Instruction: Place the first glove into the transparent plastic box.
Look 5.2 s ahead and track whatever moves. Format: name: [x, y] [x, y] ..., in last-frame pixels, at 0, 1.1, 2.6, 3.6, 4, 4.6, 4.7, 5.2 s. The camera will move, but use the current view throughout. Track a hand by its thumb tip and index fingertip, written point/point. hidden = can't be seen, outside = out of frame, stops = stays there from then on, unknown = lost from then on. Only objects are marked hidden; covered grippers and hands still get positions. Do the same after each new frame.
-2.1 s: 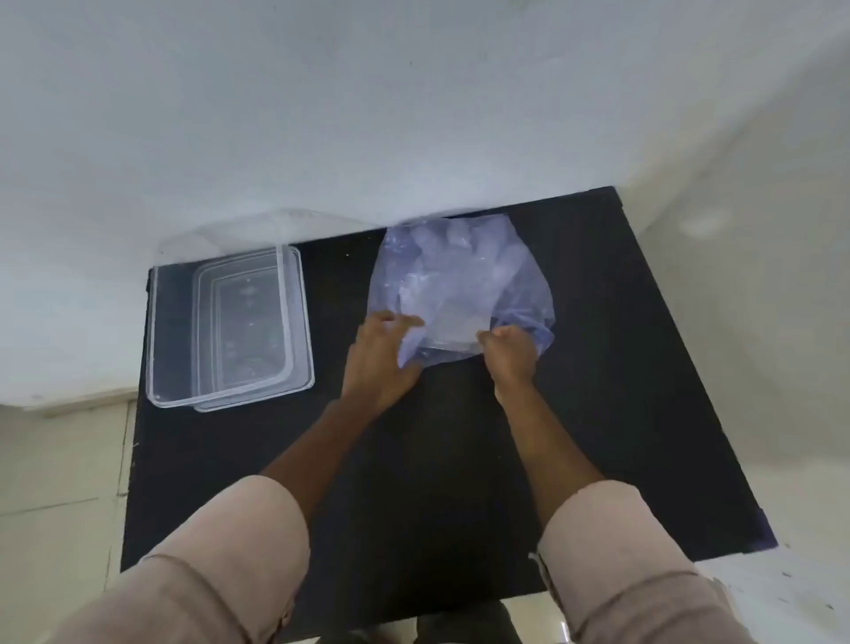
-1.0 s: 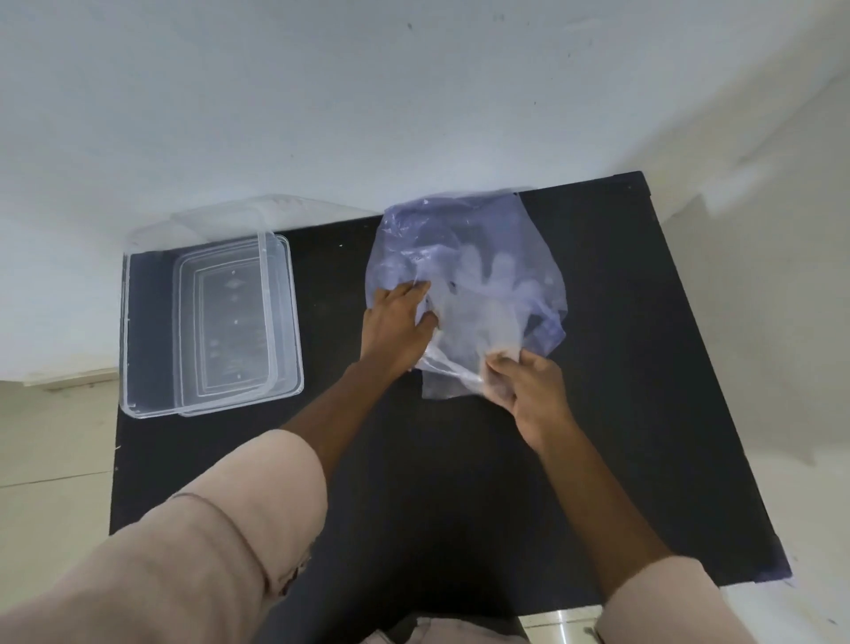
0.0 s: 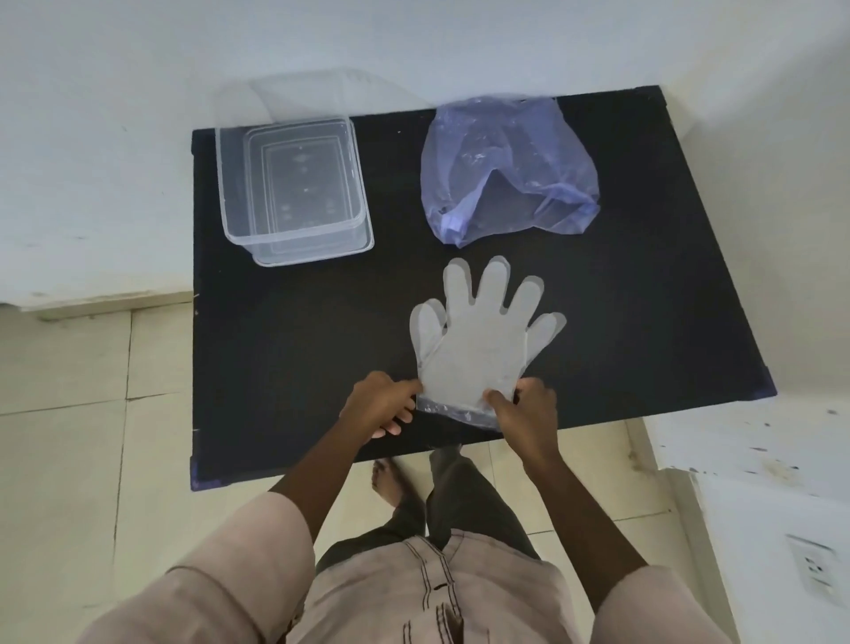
transparent plastic glove: [478, 345] [481, 328] [545, 225] [531, 220] [521, 191] [459, 148] [442, 156] [320, 149]
left hand: [419, 386]/[415, 409] [464, 430]/[461, 388] [479, 421]/[467, 369] [474, 169]/[474, 168] [465, 120]/[464, 124] [396, 43]/[402, 66] [369, 38]/[373, 60] [192, 19]/[209, 21]
right hand: [479, 388]/[505, 389] [474, 353]/[479, 350] [584, 174]/[585, 185] [575, 191]/[583, 207] [591, 104]/[577, 110] [511, 55]/[501, 54] [483, 44]/[470, 51] [296, 4]/[287, 12]

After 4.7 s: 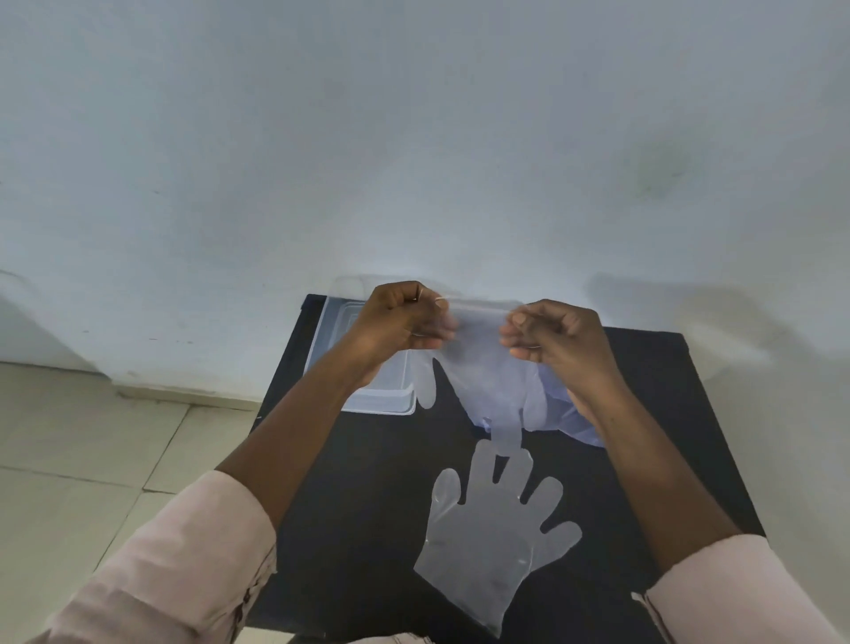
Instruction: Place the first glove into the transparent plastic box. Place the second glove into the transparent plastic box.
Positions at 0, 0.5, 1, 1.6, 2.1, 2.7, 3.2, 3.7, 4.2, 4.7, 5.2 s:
transparent plastic glove: [483, 364] [380, 319] [361, 243] [375, 310] [374, 333] [372, 347] stops
transparent plastic glove: [489, 536] [489, 536] [489, 536] [489, 536] [489, 536] [489, 536] [489, 536] [489, 536] [495, 533] [499, 520] [498, 524]
left hand: [444, 303]/[444, 312] [341, 258]/[350, 260] [321, 202]/[330, 211] [346, 330]/[343, 340] [350, 361]/[345, 368] [349, 365]/[350, 362] [423, 339]/[433, 335] [497, 487]/[503, 481] [465, 533]/[474, 530] [462, 597]/[471, 546] [465, 544]/[464, 541]
right hand: [518, 318]/[508, 320] [406, 260]/[399, 265] [394, 218]/[389, 221] [392, 337]/[393, 344] [390, 364]/[392, 361] [391, 364]/[385, 359] [450, 352]/[444, 346] [529, 501]/[523, 496] [489, 607]/[505, 608] [496, 573]/[491, 575] [481, 613]/[513, 553]

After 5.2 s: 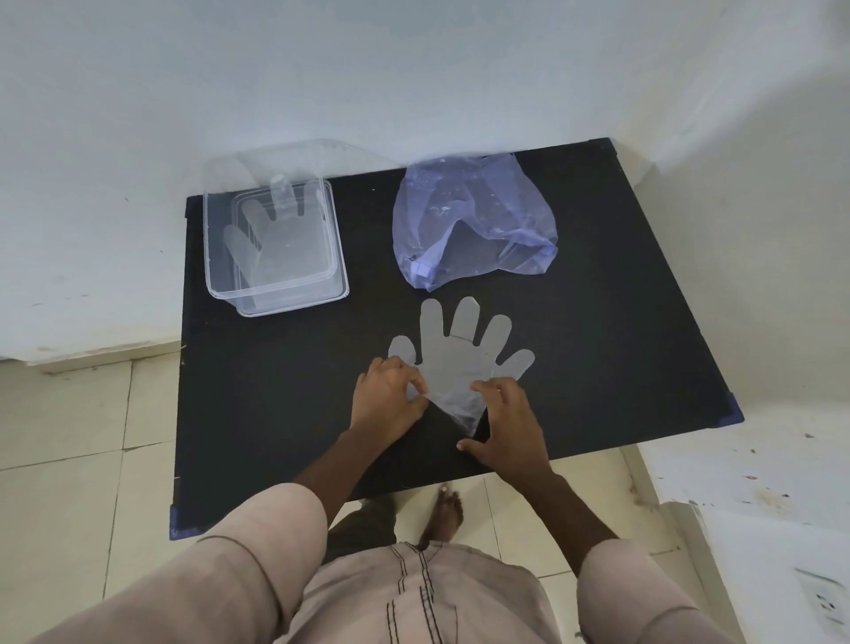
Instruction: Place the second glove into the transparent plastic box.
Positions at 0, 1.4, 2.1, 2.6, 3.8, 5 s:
transparent plastic glove: [456, 369] [441, 346] [401, 317] [303, 244] [275, 187] [293, 244]
left hand: [425, 394]/[423, 392] [393, 336]/[401, 338] [332, 269]/[340, 271] [223, 158]/[241, 182] [229, 198]/[238, 220] [256, 258]/[260, 255]
right hand: [452, 443]/[471, 388] [489, 320]/[476, 326] [429, 247]/[419, 261] [303, 156]/[295, 167] [287, 196]/[295, 206] [306, 260]/[311, 253]

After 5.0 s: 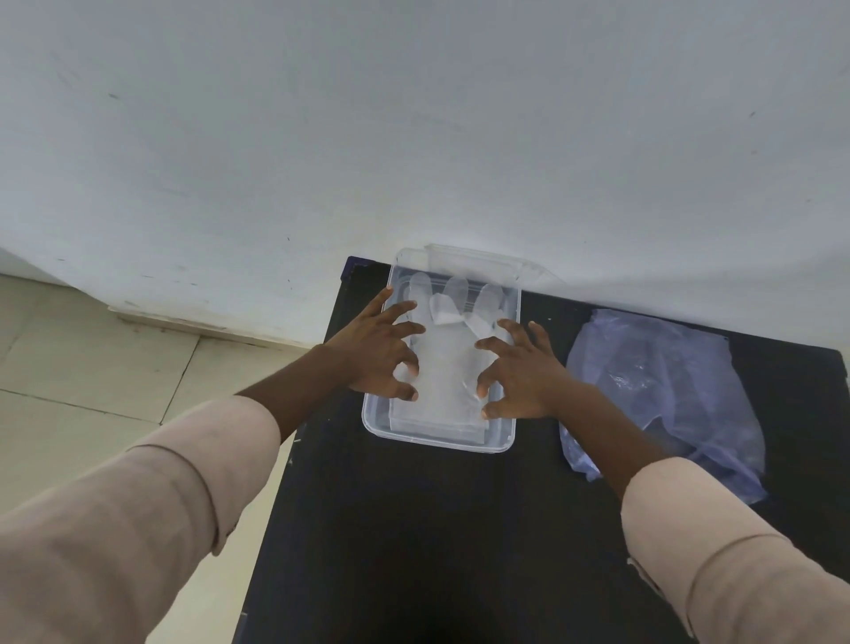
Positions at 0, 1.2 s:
right hand: [475, 410]/[476, 393] [443, 336]/[443, 312]

